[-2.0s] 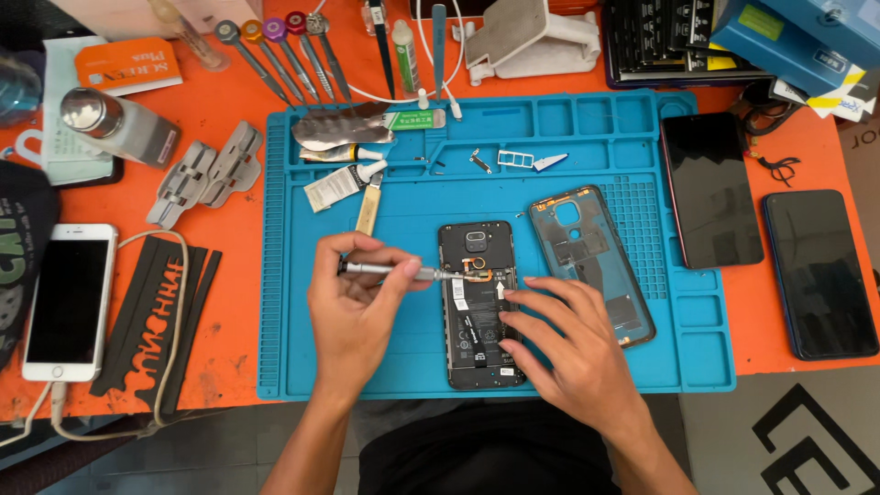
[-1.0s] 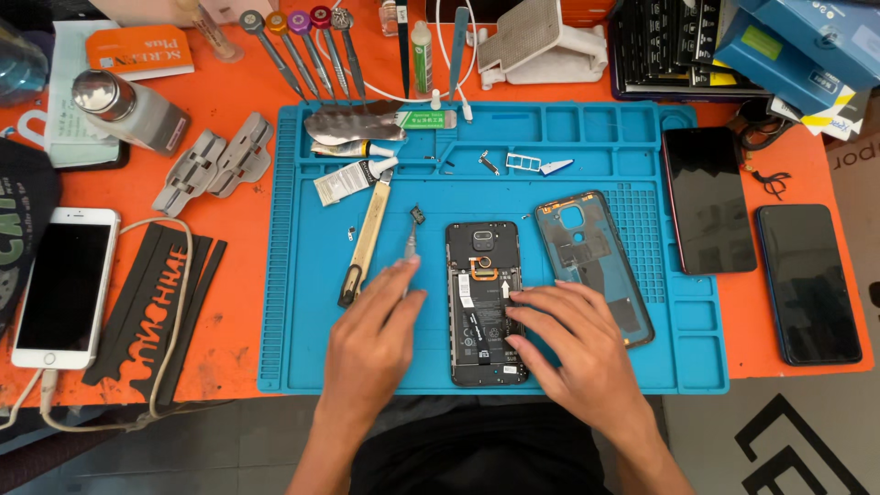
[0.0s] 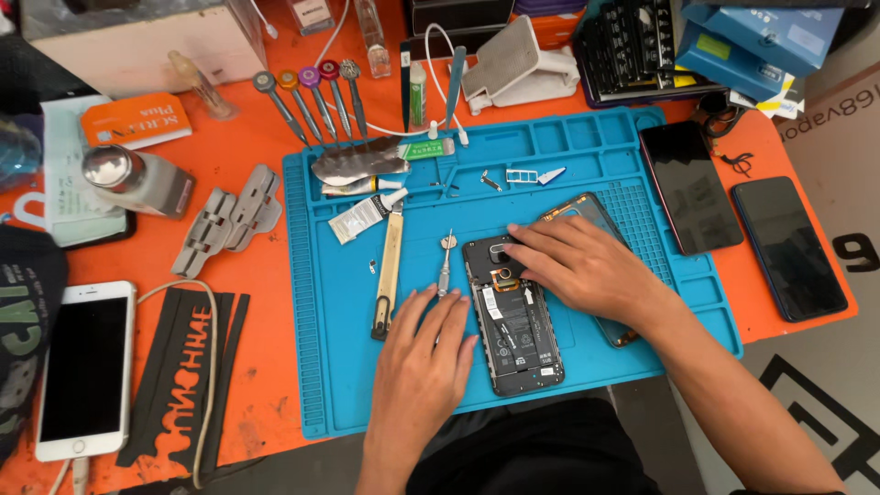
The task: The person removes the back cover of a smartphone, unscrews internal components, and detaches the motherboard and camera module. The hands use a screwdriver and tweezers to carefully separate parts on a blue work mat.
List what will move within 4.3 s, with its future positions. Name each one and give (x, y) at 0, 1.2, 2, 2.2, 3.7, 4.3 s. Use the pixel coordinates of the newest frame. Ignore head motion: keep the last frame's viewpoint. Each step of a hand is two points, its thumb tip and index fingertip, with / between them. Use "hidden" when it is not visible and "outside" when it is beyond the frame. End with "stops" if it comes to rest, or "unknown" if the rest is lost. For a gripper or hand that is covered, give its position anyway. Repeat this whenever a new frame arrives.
black plastic motherboard cover: (496, 258) (606, 267) (600, 265) (596, 263) (594, 264) (598, 254)
left hand: (474, 335)/(467, 300) (488, 317)/(486, 317) (379, 273)/(374, 264) (375, 273)/(374, 272) (487, 256)/(490, 241) (456, 202)/(474, 193)
right hand: (520, 272)/(507, 246) (643, 283)/(636, 269) (634, 288)/(612, 272) (630, 285)/(610, 264) (629, 272)/(617, 250) (629, 268)/(620, 257)

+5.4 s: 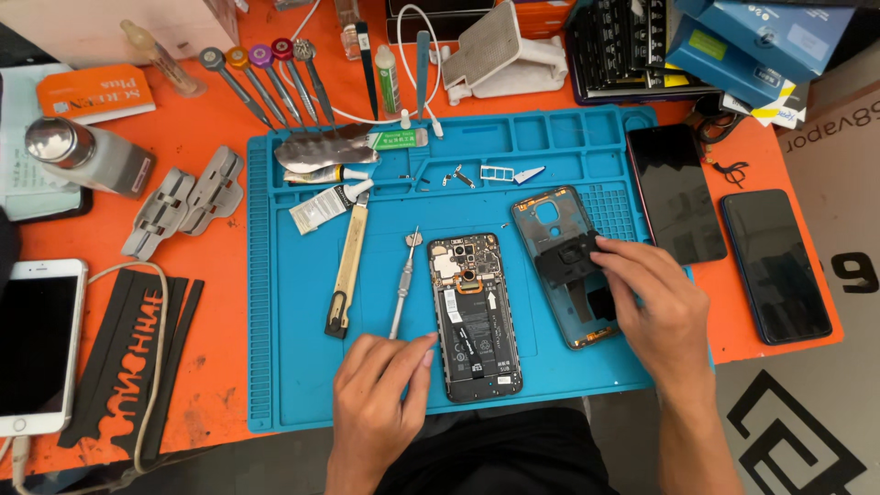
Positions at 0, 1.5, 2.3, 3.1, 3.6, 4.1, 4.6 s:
opened smartphone with exposed battery: (474, 318) (474, 318) (474, 318) (474, 318) (474, 318) (477, 314) (487, 304)
black plastic motherboard cover: (568, 260) (550, 220) hidden (555, 217) stops
fingerprint sensor with orange flex cable: (469, 282) (469, 282) (469, 282) (469, 282) (469, 282) (469, 282) (488, 271)
left hand: (426, 350)/(435, 337) (425, 349)/(433, 336) (423, 349)/(431, 336) (425, 348)/(433, 332) (429, 344)/(434, 327) (475, 360)/(446, 310) (480, 353)/(440, 277)
right hand: (610, 262)/(594, 255) (549, 243)/(554, 215) (517, 192)/(515, 171) (543, 181)/(540, 172) (518, 317)/(517, 274) (515, 372)/(522, 294) (536, 314)/(534, 269)

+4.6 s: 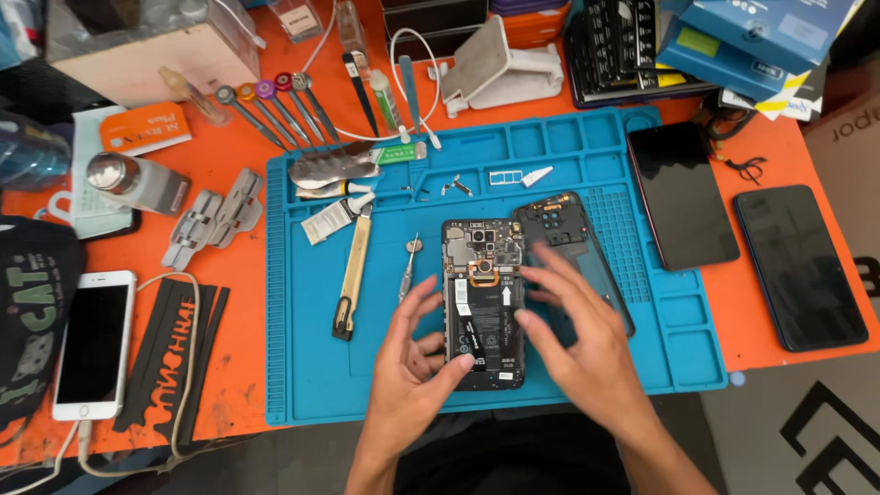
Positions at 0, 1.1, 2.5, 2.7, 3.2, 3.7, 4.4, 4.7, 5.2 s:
opened smartphone with exposed battery: (484, 305) (481, 310) (483, 310) (484, 314) (486, 331) stops
fingerprint sensor with orange flex cable: (483, 274) (488, 280) (537, 229) stops
left hand: (468, 353)/(434, 280) (462, 364)/(442, 297) (462, 362)/(439, 296) (462, 363)/(432, 290) (470, 379)/(440, 290) stops
right hand: (523, 315)/(521, 271) (492, 274)/(494, 277) (526, 268)/(524, 248) (504, 279)/(502, 254) (492, 280)/(494, 275) (495, 282)/(496, 277) (487, 287)/(486, 279) (489, 283)/(487, 274) (487, 286)/(494, 277)

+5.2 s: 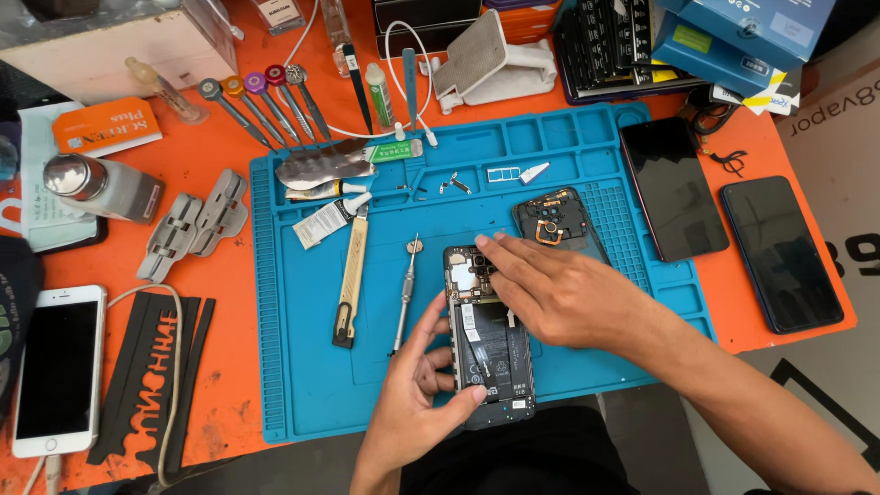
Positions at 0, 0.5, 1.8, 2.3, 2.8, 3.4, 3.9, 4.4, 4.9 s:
translucent phone back cover: (569, 258) (569, 258) (569, 258) (556, 263) (541, 265) stops
right hand: (499, 287)/(504, 278) (501, 287)/(505, 281) (600, 256)/(601, 249) (588, 285)/(585, 262) (567, 263)/(564, 255) (510, 284)/(509, 279) (498, 278)/(493, 272) (476, 283)/(479, 271) (540, 258)/(541, 253)

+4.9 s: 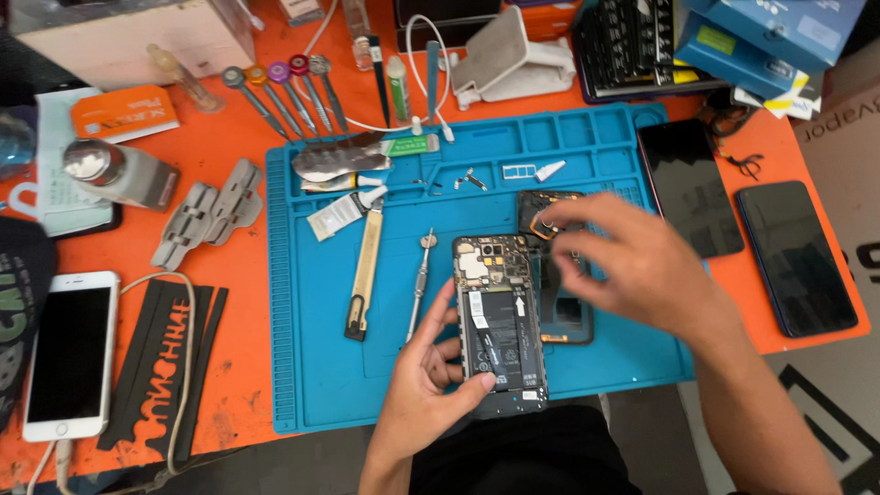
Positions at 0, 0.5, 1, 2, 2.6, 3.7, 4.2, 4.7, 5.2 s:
left hand: (491, 371)/(447, 280) (495, 373)/(450, 280) (496, 375)/(456, 283) (486, 348)/(447, 284) (485, 307)/(476, 301) (471, 309)/(469, 294) (476, 291)/(469, 296) (492, 299)/(491, 294) (515, 287)/(508, 288)
right hand: (557, 255)/(558, 251) (575, 246)/(586, 255) (561, 281)/(558, 265) (529, 320)/(516, 266) (530, 334)/(519, 277) (533, 334)/(529, 277) (534, 331)/(529, 273) (529, 324)/(525, 264) (523, 322)/(519, 266)

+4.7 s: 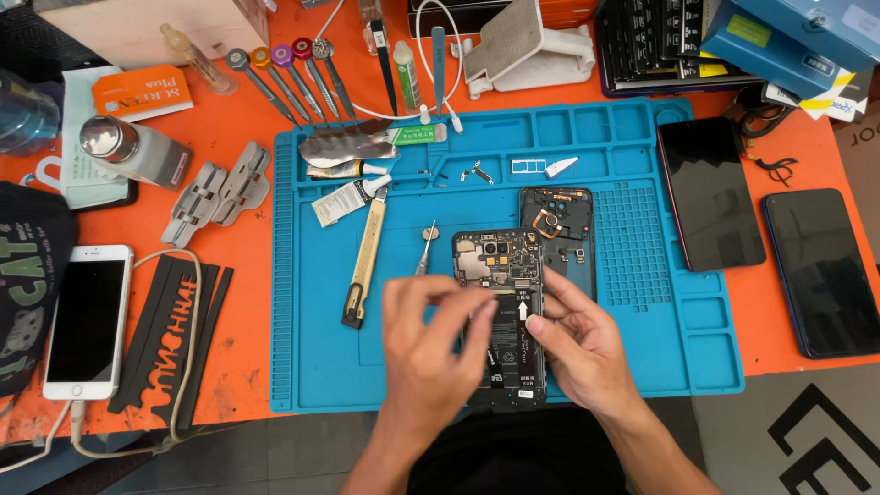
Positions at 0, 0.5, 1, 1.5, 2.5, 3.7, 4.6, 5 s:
opened smartphone with exposed battery: (499, 318) (496, 315) (498, 313) (497, 317) (500, 318) (498, 320) (504, 333) (537, 336)
left hand: (489, 298)/(489, 293) (516, 286)/(509, 287) (502, 289)/(506, 277) (519, 287)/(511, 288) (507, 326)/(500, 315) (512, 347)/(454, 257) (501, 357)/(461, 269) (425, 290)/(405, 277)
right hand: (530, 324)/(532, 262) (524, 322)/(525, 264) (525, 321)/(523, 261) (525, 328)/(534, 267) (538, 321)/(530, 266) (517, 336)/(532, 264) (514, 328)/(543, 246) (553, 313)/(567, 246)

